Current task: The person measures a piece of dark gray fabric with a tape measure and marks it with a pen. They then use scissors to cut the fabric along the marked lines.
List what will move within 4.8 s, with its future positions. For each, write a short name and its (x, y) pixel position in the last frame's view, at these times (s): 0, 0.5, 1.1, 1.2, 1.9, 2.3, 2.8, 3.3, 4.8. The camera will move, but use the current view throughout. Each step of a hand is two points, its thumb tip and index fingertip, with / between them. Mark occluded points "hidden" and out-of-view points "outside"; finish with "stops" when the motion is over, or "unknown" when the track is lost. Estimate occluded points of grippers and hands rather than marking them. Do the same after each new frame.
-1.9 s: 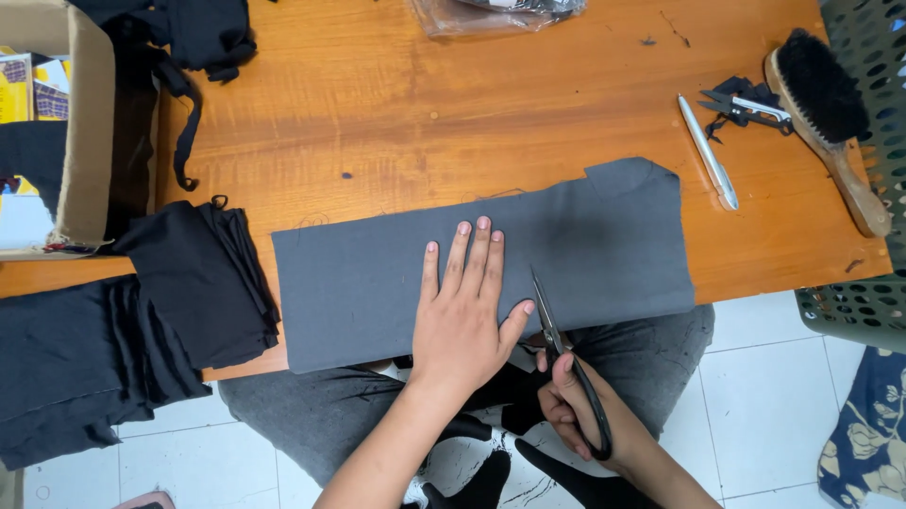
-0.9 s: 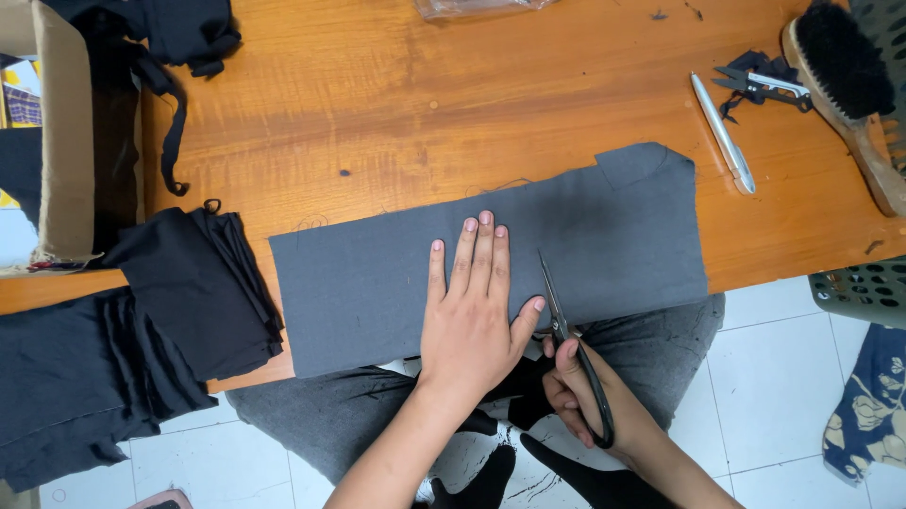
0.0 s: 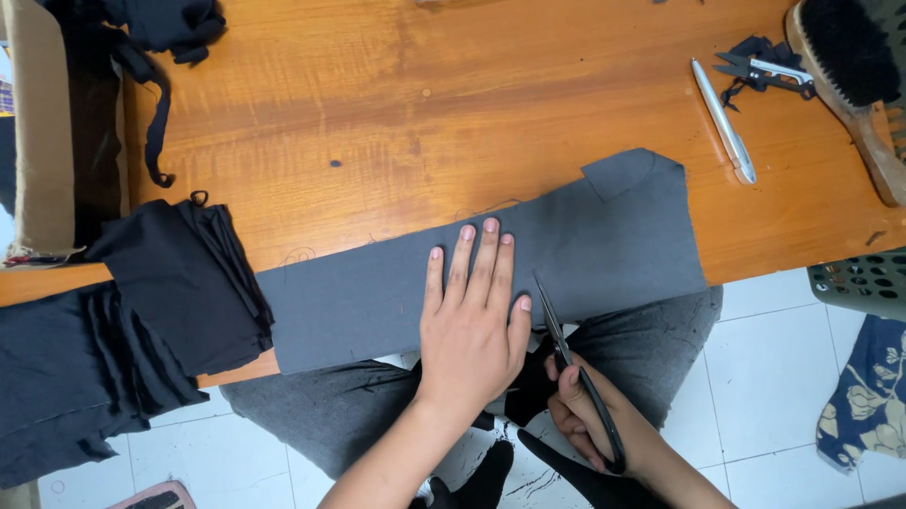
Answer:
dark gray fabric piece: (503, 274) (501, 274) (501, 273) (501, 273) (501, 272) (501, 271) (501, 270) (501, 269) (506, 248)
large black-handled scissors: (575, 369) (568, 361) (568, 361) (567, 360) (565, 355) (565, 349) (565, 345) (565, 339) (682, 393)
left hand: (523, 298)/(506, 237) (517, 290)/(488, 228) stops
right hand: (567, 366)/(546, 390) (559, 356)/(537, 379) (561, 354)/(542, 383) (555, 355)/(540, 380) (556, 349)/(537, 375) (556, 345)/(534, 373) (556, 340)/(534, 369) (555, 334)/(537, 370) (720, 422)/(634, 352)

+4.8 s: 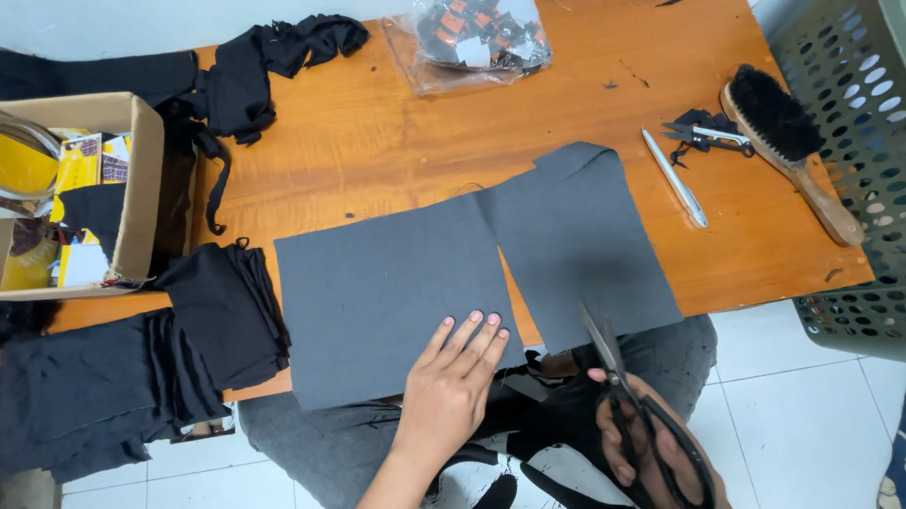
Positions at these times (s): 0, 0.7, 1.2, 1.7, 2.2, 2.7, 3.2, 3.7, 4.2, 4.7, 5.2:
dark gray fabric piece: (478, 277) (476, 297) (487, 291) (492, 290) stops
large black-handled scissors: (634, 403) (559, 384) (555, 380) (549, 378) (543, 376) (538, 370) stops
left hand: (485, 360)/(506, 331) (511, 432)/(511, 391) (497, 323)/(459, 267) (486, 318)/(484, 274) (486, 340)/(482, 259) (486, 339)/(480, 256) (487, 338)/(479, 253) (487, 339)/(480, 253) (487, 339)/(480, 253) (489, 341)/(473, 245) (490, 348)/(475, 245)
right hand: (660, 424)/(597, 371) (551, 393)/(533, 361) (551, 385)/(527, 371) (543, 386)/(524, 374) (535, 383)/(513, 362) (529, 377)/(515, 363) (527, 374)/(510, 365) (524, 370)/(513, 369) (524, 365)/(512, 369) (525, 362)/(519, 372) (525, 368)/(524, 377)

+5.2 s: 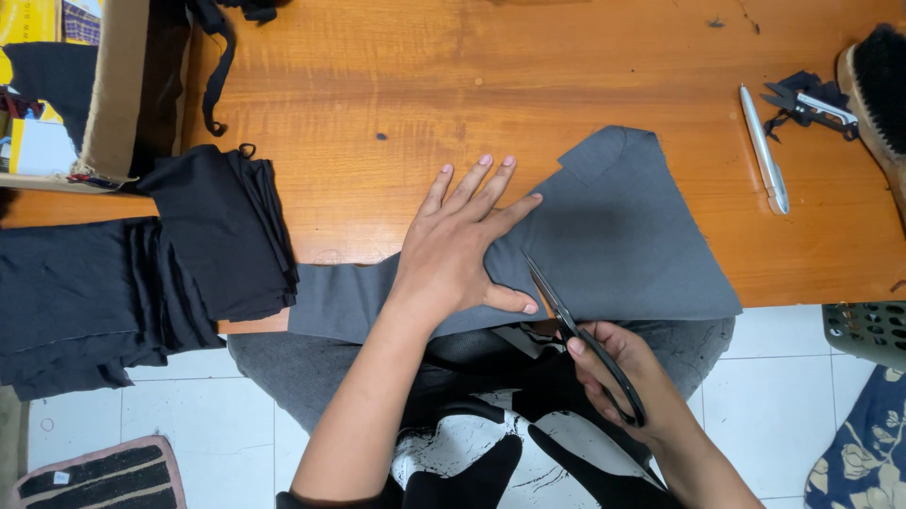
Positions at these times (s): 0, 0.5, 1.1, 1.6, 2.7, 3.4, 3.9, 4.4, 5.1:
dark gray fabric piece: (553, 252) (573, 260) stops
large black-handled scissors: (580, 338) (591, 365) (590, 359) (586, 357) (579, 354) (577, 353) (582, 353) (576, 347) (573, 342)
left hand: (535, 316)/(539, 197) (548, 340)/(555, 217) (521, 310)/(546, 235) (523, 310)/(545, 233) (523, 312)/(543, 230) (521, 315)/(537, 215) (522, 310)/(544, 245) (519, 315)/(545, 233) (520, 315)/(545, 229)
right hand: (568, 342)/(561, 349) (583, 367)/(565, 369) (583, 359)/(565, 362) (578, 360)/(559, 361) (568, 358)/(562, 362) (567, 352)/(552, 353) (573, 356)/(563, 359) (568, 348)/(552, 354) (563, 343)/(546, 350)

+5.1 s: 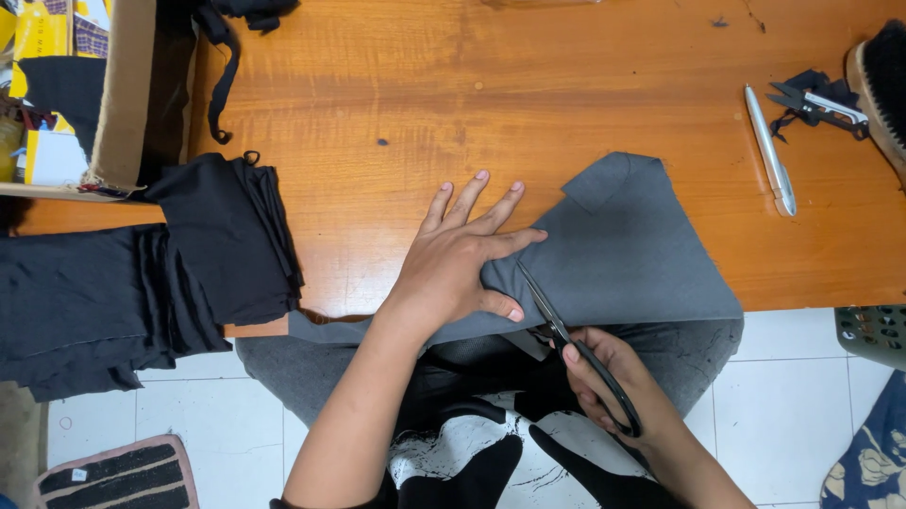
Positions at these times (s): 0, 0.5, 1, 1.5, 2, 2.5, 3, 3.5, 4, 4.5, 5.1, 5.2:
right hand: (564, 347)/(548, 354) (570, 353)/(556, 361) (563, 345)/(544, 349) (566, 350)/(552, 359) (562, 348)/(547, 352) (557, 344)/(544, 347) (554, 339)/(549, 353) (555, 337)/(554, 354) (561, 334)/(564, 357) (558, 331)/(570, 361) (563, 337)/(572, 360) (563, 337)/(579, 364)

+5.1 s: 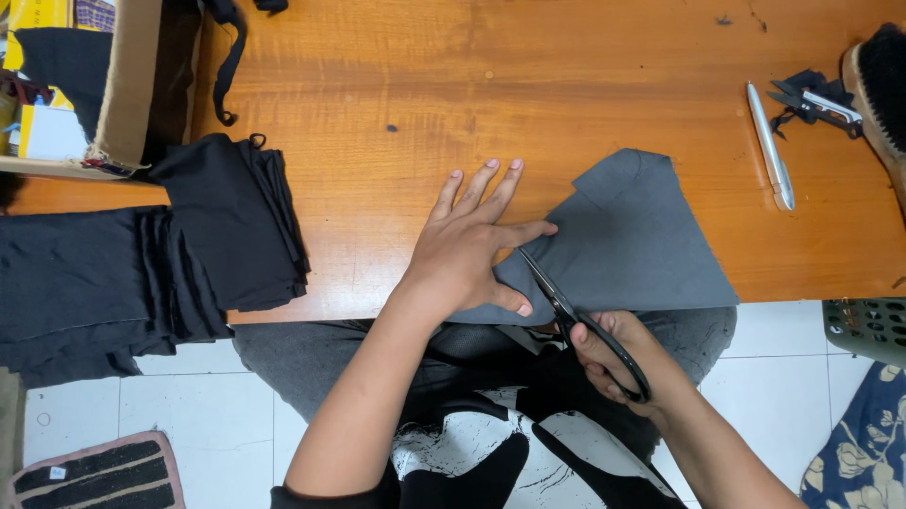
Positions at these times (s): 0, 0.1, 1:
dark gray fabric piece: (592, 253) (592, 254) (538, 187)
large black-handled scissors: (582, 324) (581, 325) (709, 353)
left hand: (530, 314)/(556, 229) (529, 316)/(557, 229) (492, 204)/(456, 77)
right hand: (571, 326)/(579, 350) (571, 325)/(585, 353) (690, 370)/(682, 335)

